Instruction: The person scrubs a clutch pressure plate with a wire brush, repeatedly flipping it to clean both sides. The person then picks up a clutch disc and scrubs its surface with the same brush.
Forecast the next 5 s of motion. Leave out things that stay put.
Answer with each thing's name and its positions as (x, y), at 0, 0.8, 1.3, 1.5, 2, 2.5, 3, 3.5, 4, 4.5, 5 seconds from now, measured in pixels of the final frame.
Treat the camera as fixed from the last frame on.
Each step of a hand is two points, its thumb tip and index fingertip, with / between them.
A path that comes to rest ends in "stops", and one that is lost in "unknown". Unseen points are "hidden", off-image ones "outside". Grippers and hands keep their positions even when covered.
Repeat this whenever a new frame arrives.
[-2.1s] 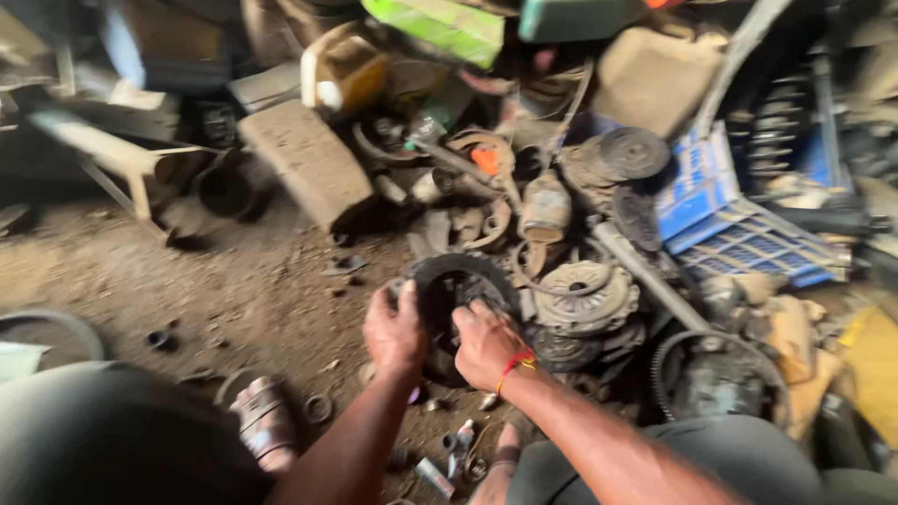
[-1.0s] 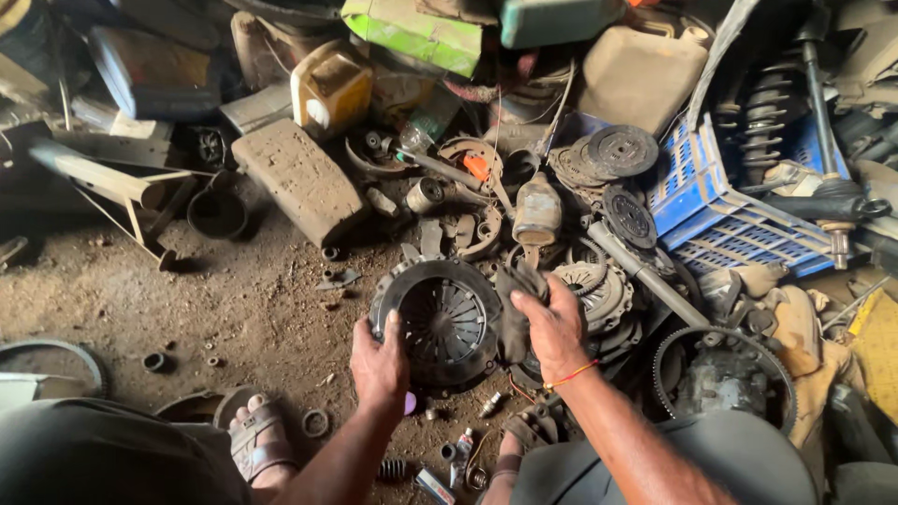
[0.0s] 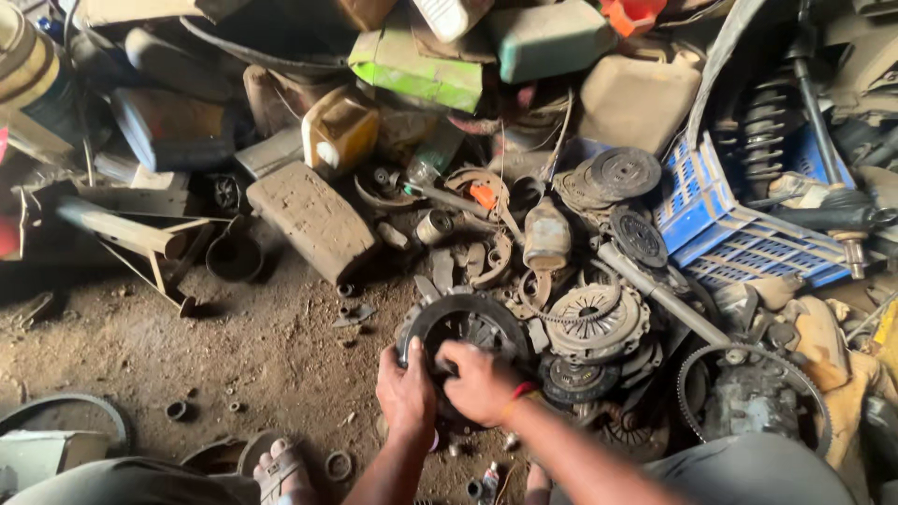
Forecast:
dark clutch pressure plate: (466, 351) (454, 366) (459, 366) (471, 350) (464, 356) (476, 356) (474, 356) (473, 360) (472, 354) (470, 365) (467, 367)
dirty grey-brown rag: (445, 368) (428, 312) (448, 299) (388, 338) (499, 362) (569, 373) (513, 328) (515, 335) (531, 322) (477, 295) (487, 296)
left hand: (416, 338)/(408, 345) (439, 363)/(388, 340) (440, 366)/(397, 343) (441, 363)/(406, 365) (440, 364)/(399, 341) (451, 339)/(406, 301) (474, 359)/(463, 299) (452, 349)/(453, 296) (447, 352)/(407, 319) (433, 359)/(430, 299) (437, 350)/(426, 306)
right hand: (455, 378)/(446, 364) (449, 312)/(433, 303) (444, 306)/(424, 301) (416, 336)/(399, 342) (525, 369)/(518, 358) (590, 344)/(593, 339) (516, 338)/(519, 325) (519, 351)/(521, 336) (523, 332)/(546, 307) (493, 313)/(483, 297) (514, 303)/(493, 298)

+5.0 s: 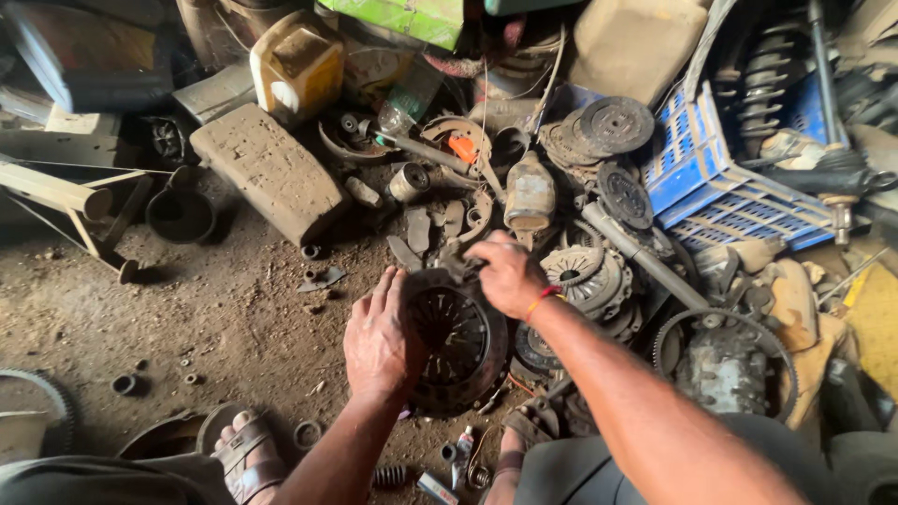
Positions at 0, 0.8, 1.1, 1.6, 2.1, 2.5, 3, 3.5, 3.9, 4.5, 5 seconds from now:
dirty grey-brown rag: (462, 260) (504, 274) (531, 310) (477, 289) (512, 331) (482, 283) (403, 255) (500, 310) (511, 345) (432, 294) (440, 288)
left hand: (407, 320)/(394, 272) (404, 319)/(391, 275) (397, 317)/(384, 276) (402, 322)/(380, 286) (406, 326)/(367, 304) (418, 322)/(439, 281) (455, 343)/(444, 311) (467, 332)/(451, 289) (413, 310)/(372, 280) (398, 302)/(378, 310) (393, 300)/(384, 308)
right hand: (492, 266)/(469, 261) (505, 288)/(505, 275) (539, 328)/(542, 324) (495, 287)/(507, 292) (500, 347)/(517, 343) (487, 288)/(495, 282) (430, 253)/(410, 248) (501, 338)/(504, 316) (521, 356)/(523, 340) (444, 308)/(442, 302) (451, 293)/(448, 275)

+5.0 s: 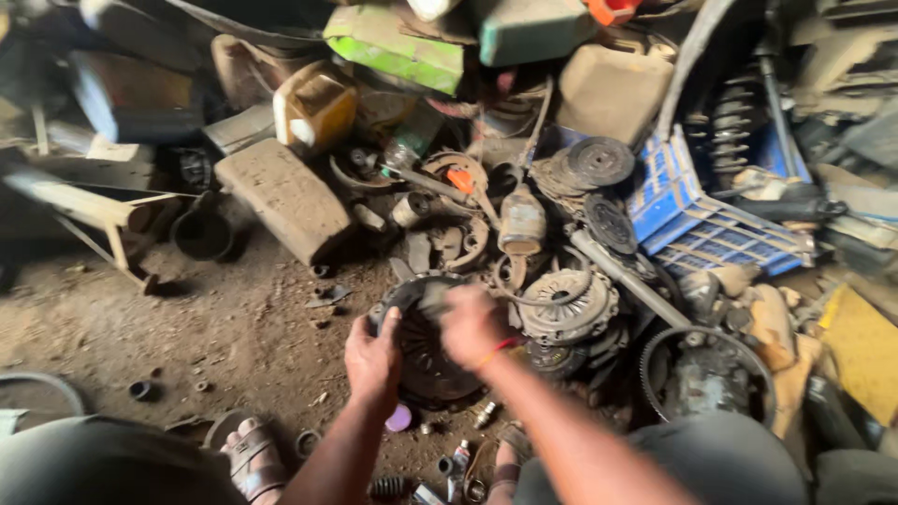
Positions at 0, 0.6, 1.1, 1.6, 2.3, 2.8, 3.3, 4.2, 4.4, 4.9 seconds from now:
dark clutch pressure plate: (436, 339) (438, 343) (479, 302) (459, 299) (466, 292) (466, 290) (464, 289) (456, 280) (455, 282) (457, 261)
dirty grey-brown rag: (436, 299) (494, 345) (570, 300) (547, 289) (574, 291) (568, 294) (563, 285) (554, 282) (548, 287) (561, 273)
left hand: (394, 312)/(386, 321) (381, 315)/(372, 320) (395, 286)/(407, 301) (383, 277)/(396, 275) (376, 273)/(387, 271) (376, 273)/(386, 268) (376, 256)/(384, 261) (367, 253)/(383, 261) (367, 254)/(384, 262) (342, 222)/(375, 237)
right hand: (447, 303)/(443, 287) (495, 314)/(487, 324) (564, 257)/(542, 250) (544, 269)/(516, 249) (555, 253)/(526, 247) (557, 250)/(539, 248) (562, 251)/(542, 252) (548, 257)/(528, 250) (543, 253)/(519, 245) (580, 236)/(548, 210)

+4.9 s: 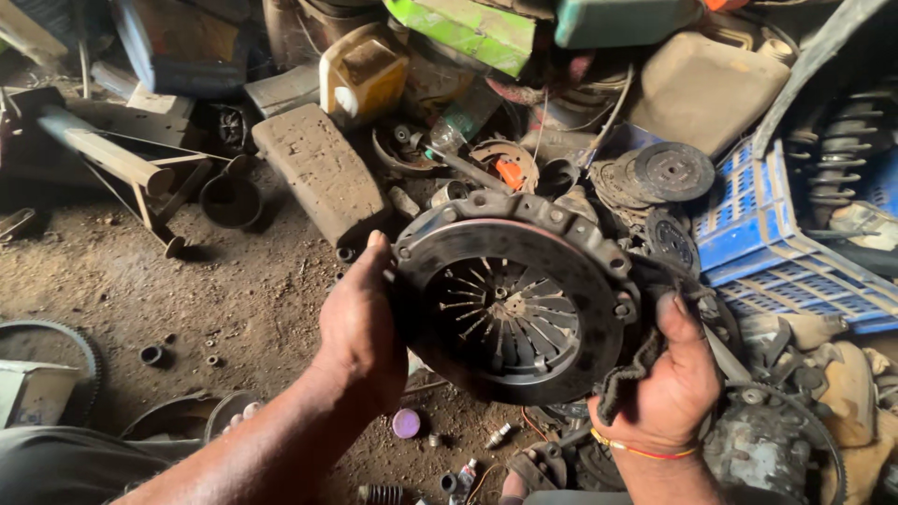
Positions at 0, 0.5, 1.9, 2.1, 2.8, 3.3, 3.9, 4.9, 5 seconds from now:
dark clutch pressure plate: (505, 302) (483, 363) (483, 334) (481, 335) (483, 340) (454, 343) (436, 351) (452, 344) (446, 341)
dirty grey-brown rag: (638, 344) (557, 322) (605, 292) (595, 295) (567, 309) (598, 309) (505, 328) (400, 278) (370, 301)
left hand: (375, 236)/(412, 251) (384, 205)/(405, 176) (382, 262)/(405, 284) (382, 263)/(406, 288) (460, 267)/(420, 264) (469, 365)/(478, 343) (448, 444)/(477, 386) (369, 321)/(382, 313) (367, 324)/(384, 315)
right hand: (673, 301)/(633, 258) (577, 318)/(531, 305) (632, 285)/(607, 255) (621, 286)/(596, 256) (565, 312)/(559, 299) (630, 292)/(617, 284) (506, 353)/(510, 333) (396, 315)/(385, 296) (376, 339)/(353, 320)

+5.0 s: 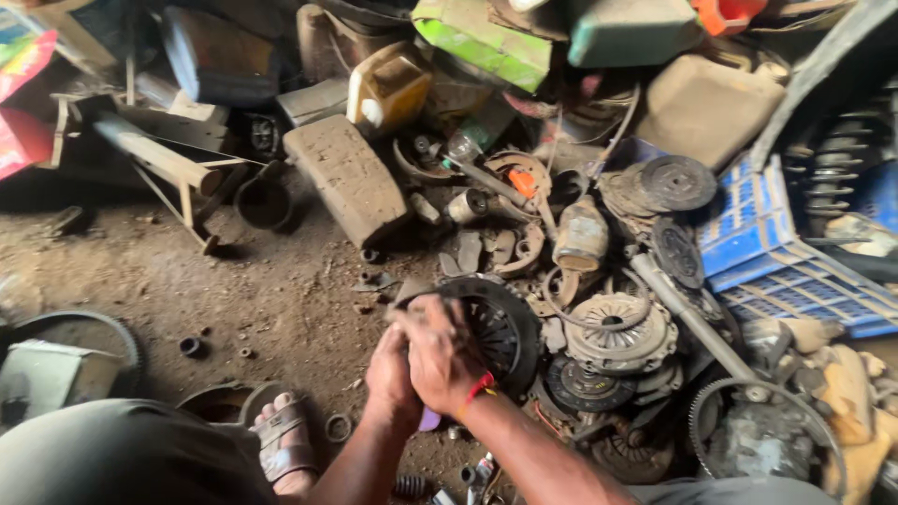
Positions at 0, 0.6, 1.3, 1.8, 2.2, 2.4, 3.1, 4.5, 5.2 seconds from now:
dark clutch pressure plate: (473, 339) (465, 355) (475, 358) (473, 355) (533, 389) stops
black clutch disc with springs: (588, 382) (588, 382) (587, 391) (576, 380) (649, 300) (586, 303) (544, 326) (506, 274) (518, 304)
dirty grey-brown rag: (408, 299) (511, 352) (572, 384) (625, 374) (727, 356) (673, 346) (557, 232) (557, 286) (550, 281)
left hand: (397, 323)/(411, 316) (407, 317)/(398, 322) (397, 306)/(394, 311) (408, 300)/(391, 301) (551, 302)/(540, 280) (536, 292)/(536, 271) (519, 340)/(517, 294) (437, 259)/(464, 250) (460, 277)/(478, 273)
right hand: (414, 334)/(392, 317) (588, 381)/(598, 377) (578, 406)/(570, 392) (606, 374)/(608, 364) (725, 310)/(699, 293) (688, 284)/(668, 281) (573, 267)/(553, 254) (583, 301)/(559, 284) (582, 290)/(557, 269)

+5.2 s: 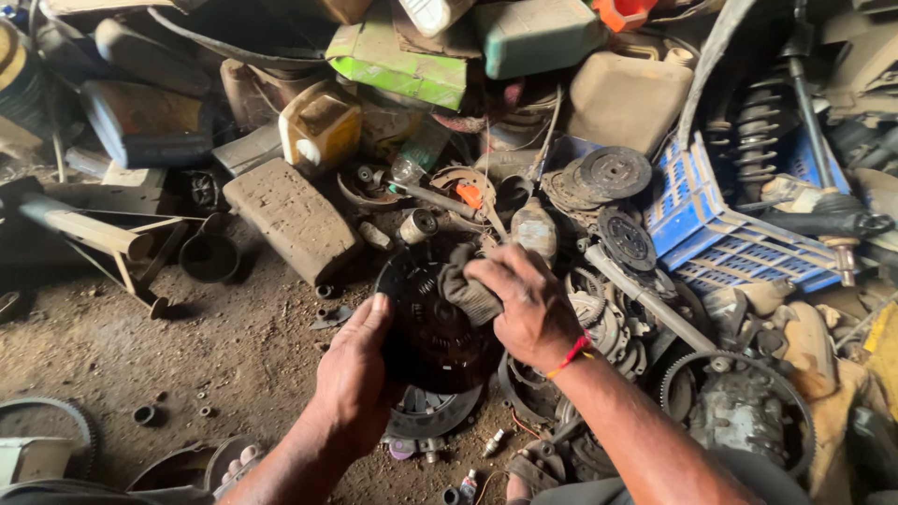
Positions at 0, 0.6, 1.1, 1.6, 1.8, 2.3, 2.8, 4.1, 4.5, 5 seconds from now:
black clutch disc with springs: (441, 313) (479, 337) (425, 281) (459, 305) (470, 287) (432, 326) (375, 314) (430, 367) (432, 356) (439, 340)
dirty grey-brown rag: (469, 286) (455, 264) (524, 256) (551, 341) (560, 289) (362, 403) (540, 272) (505, 404) (511, 398) (518, 398)
left hand: (375, 293)/(403, 287) (426, 303)/(454, 299) (346, 268)/(386, 261) (389, 280)/(412, 283) (425, 283)/(390, 250) (379, 313)/(416, 308) (384, 272)/(416, 256) (367, 352)/(364, 351) (379, 344)/(371, 344) (383, 324)/(371, 328)
right hand: (503, 292)/(472, 274) (488, 287)/(473, 272) (545, 278)/(534, 267) (537, 295)/(519, 264) (541, 290)/(528, 260) (399, 452)/(375, 408) (555, 235)/(547, 239) (487, 375)/(512, 365) (488, 358)/(504, 378) (494, 354)/(503, 374)

